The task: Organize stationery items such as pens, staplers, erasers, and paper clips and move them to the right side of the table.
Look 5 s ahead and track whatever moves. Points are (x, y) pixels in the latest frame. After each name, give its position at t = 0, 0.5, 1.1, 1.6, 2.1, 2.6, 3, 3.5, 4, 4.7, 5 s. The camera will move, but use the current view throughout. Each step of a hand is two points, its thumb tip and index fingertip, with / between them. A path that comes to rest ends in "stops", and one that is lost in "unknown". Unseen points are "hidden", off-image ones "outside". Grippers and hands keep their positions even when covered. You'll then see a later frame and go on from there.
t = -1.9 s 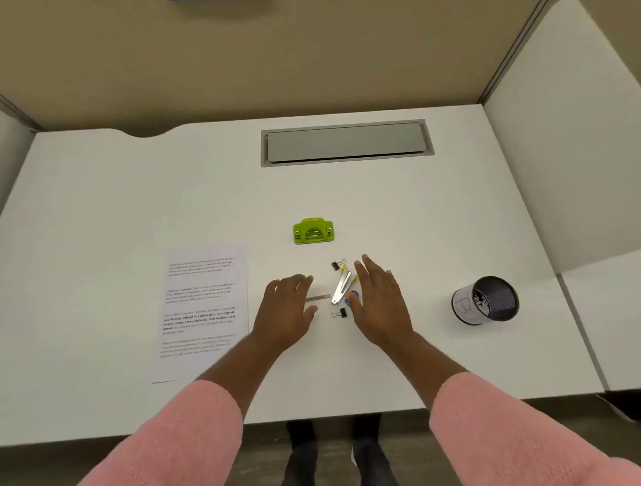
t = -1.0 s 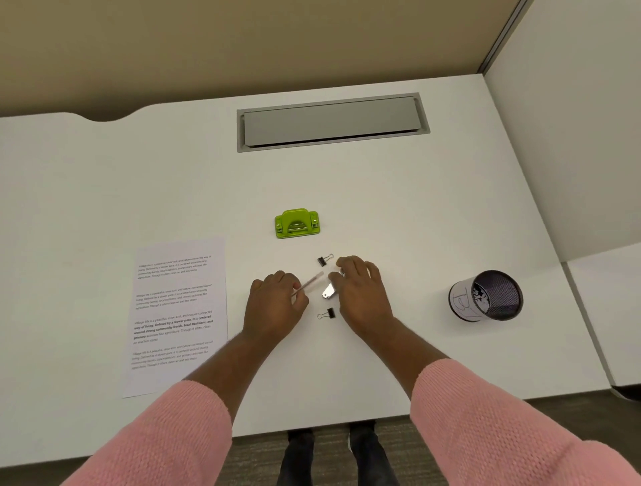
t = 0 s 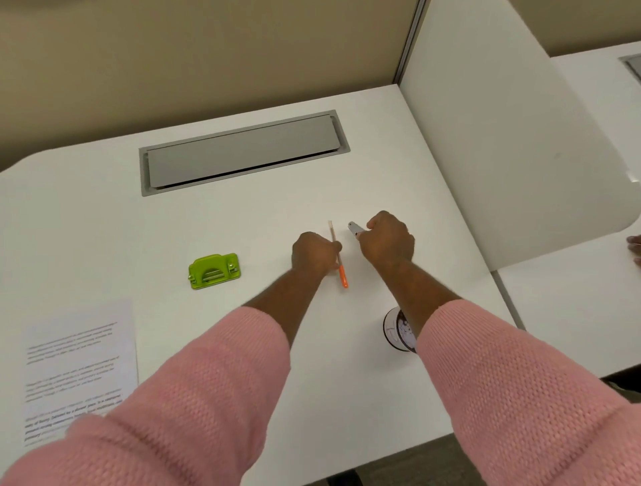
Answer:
orange pen: (338, 255) (365, 247) stops
silver and yellow stapler: (359, 231) (374, 231) (380, 236) stops
small blue sharpener: (273, 338) (273, 338) (273, 338) (275, 335) (276, 322) (349, 255) (394, 233) (393, 236) stops
black binder clip: (255, 369) (255, 369) (255, 369) (255, 369) (250, 358) (311, 263) (364, 234) (361, 223) stops
black binder clip: (247, 307) (247, 307) (247, 307) (247, 307) (247, 307) (247, 307) (247, 307) (247, 307) (247, 307) (247, 307) (269, 296)
left hand: (339, 247)/(333, 253) (345, 249)/(345, 236) (252, 303)/(256, 298) (255, 379)/(252, 359) (246, 359)/(243, 360) (311, 268)/(309, 264) (366, 239)/(360, 239) (358, 244)/(355, 239) (296, 306)/(287, 285) (233, 344)/(210, 305) (240, 342)/(219, 302)
right hand: (360, 228)/(372, 229) (378, 221)/(382, 223) (300, 300)/(300, 296) (258, 346)/(267, 326) (276, 335)/(270, 315) (353, 259)/(352, 246) (398, 237)/(400, 229) (400, 235)/(399, 226) (324, 275)/(322, 261) (248, 326)/(237, 296) (252, 318)/(252, 312)

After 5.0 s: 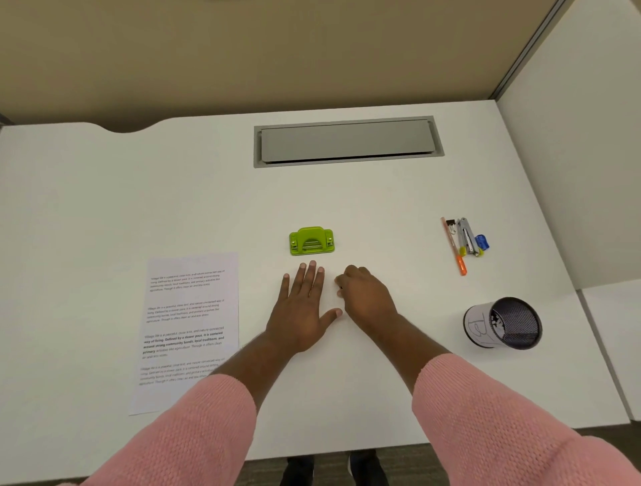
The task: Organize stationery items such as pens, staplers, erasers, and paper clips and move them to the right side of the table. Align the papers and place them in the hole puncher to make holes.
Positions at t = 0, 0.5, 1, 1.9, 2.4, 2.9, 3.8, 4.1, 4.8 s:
black binder clip: (358, 273) (401, 261) (458, 232) (449, 228) stops
printed paper sheets: (188, 331) (188, 331) (188, 331) (188, 331) (188, 331) (188, 331) (201, 327) (203, 327) (247, 343)
left hand: (338, 306)/(319, 268) (384, 282)/(372, 252) (448, 242)/(450, 223) (360, 305)/(350, 274) (278, 341)/(262, 309) (207, 346)/(183, 325) (160, 327)/(146, 338) (173, 318)/(150, 331) (205, 335)/(204, 329)
right hand: (344, 289)/(343, 285) (401, 262)/(404, 256) (462, 229)/(465, 224) (389, 282)/(393, 264) (299, 334)/(305, 305) (242, 366)/(243, 331) (228, 380)/(224, 342) (231, 381)/(227, 343) (292, 345)/(295, 319)

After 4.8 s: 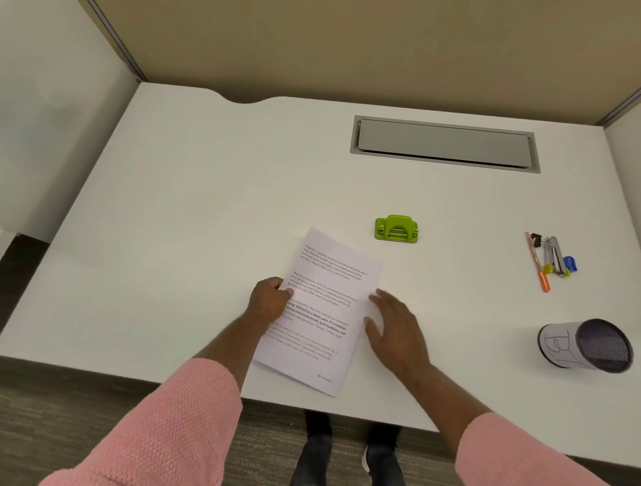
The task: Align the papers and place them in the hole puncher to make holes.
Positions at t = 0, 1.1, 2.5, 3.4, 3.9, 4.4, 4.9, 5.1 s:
printed paper sheets: (319, 310) (374, 307) (383, 287) (386, 278) (390, 272) stops
left hand: (291, 291)/(288, 287) (323, 275)/(322, 275) (324, 255)/(329, 265) (330, 244)/(332, 255) (333, 240)/(336, 249) (337, 238)/(339, 251) (338, 235)/(335, 249) (338, 234)/(332, 247)
right hand: (372, 317)/(377, 295) (431, 284)/(431, 286) (451, 276)/(458, 289) (451, 266)/(458, 280) (454, 257)/(455, 273) (457, 256)/(453, 263) stops

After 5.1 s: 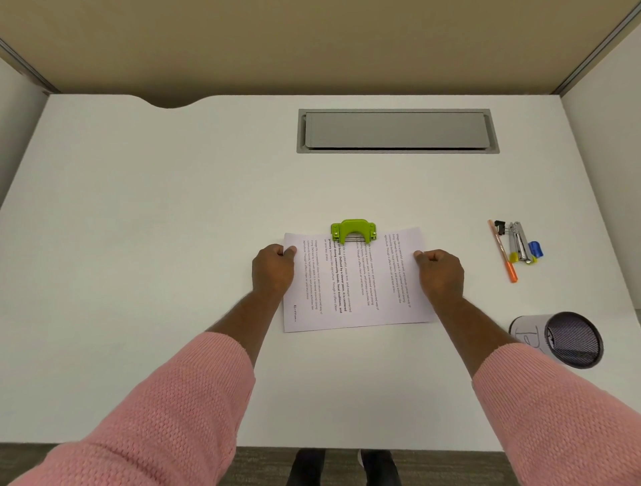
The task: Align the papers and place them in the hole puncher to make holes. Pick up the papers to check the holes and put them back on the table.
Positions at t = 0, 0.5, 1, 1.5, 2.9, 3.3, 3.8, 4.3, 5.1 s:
printed paper sheets: (357, 279) (355, 279) (351, 280) (351, 280) (351, 280) (351, 280) (355, 284) (360, 308) (359, 331)
left hand: (290, 248)/(283, 265) (290, 245)/(281, 263) (311, 255)/(289, 230) (333, 274)/(313, 240) (333, 273)/(314, 239) (334, 265)/(314, 234) (336, 244)/(322, 234) (339, 265)/(325, 261) (325, 303)/(324, 307)
right hand: (420, 252)/(418, 262) (412, 248)/(422, 244) (355, 207)/(363, 197) (337, 193)/(347, 184) (337, 191)/(352, 171) (370, 199)/(381, 185) (389, 244)/(386, 235) (391, 263)/(389, 256) (438, 298)/(449, 281)

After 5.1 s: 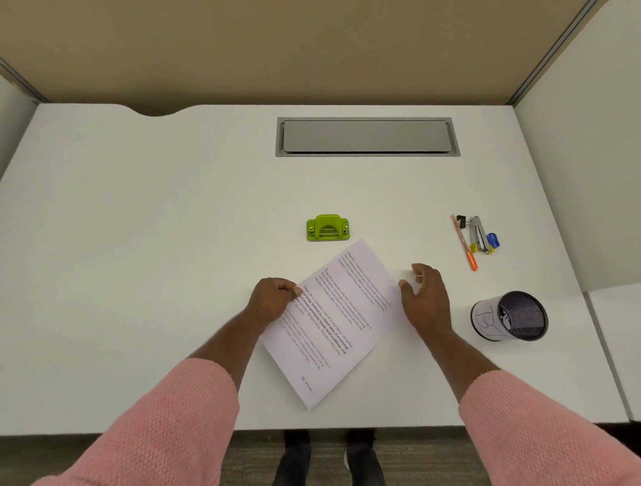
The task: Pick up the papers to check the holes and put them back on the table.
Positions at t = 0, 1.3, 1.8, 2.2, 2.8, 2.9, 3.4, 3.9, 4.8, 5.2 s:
printed paper sheets: (334, 319) (345, 261) (349, 264) (346, 275) (348, 274) (349, 269) (349, 267) (343, 251) (227, 263) (217, 255)
left hand: (300, 291)/(300, 295) (298, 286)/(304, 261) (301, 290)/(308, 262) (300, 291)/(305, 269) (296, 287)/(303, 264) (295, 283)/(303, 262) (300, 282)/(304, 263) (288, 268)/(296, 249) (181, 261)/(177, 258) (171, 253)/(164, 248)
right hand: (404, 284)/(414, 269) (388, 261)/(387, 249) (393, 279)/(390, 265) (392, 282)/(388, 271) (392, 283)/(387, 272) (395, 280)/(390, 269) (388, 280)/(385, 272) (385, 264)/(377, 252) (254, 258)/(255, 262) (252, 249)/(246, 252)

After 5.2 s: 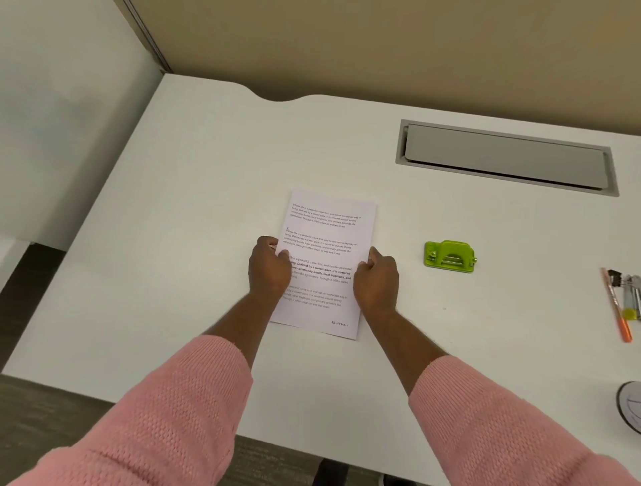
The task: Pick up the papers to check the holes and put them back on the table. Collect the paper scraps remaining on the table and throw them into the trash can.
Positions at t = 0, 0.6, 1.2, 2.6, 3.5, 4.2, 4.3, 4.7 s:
left hand: (283, 252)/(274, 245) (293, 258)/(279, 243) (418, 352)/(420, 326) (439, 370)/(442, 349) (439, 364)/(445, 364) outside outside outside
right hand: (369, 266)/(370, 271) (379, 272)/(382, 260) (499, 360)/(486, 338) (477, 389)/(462, 377) (506, 379)/(488, 370) outside outside outside

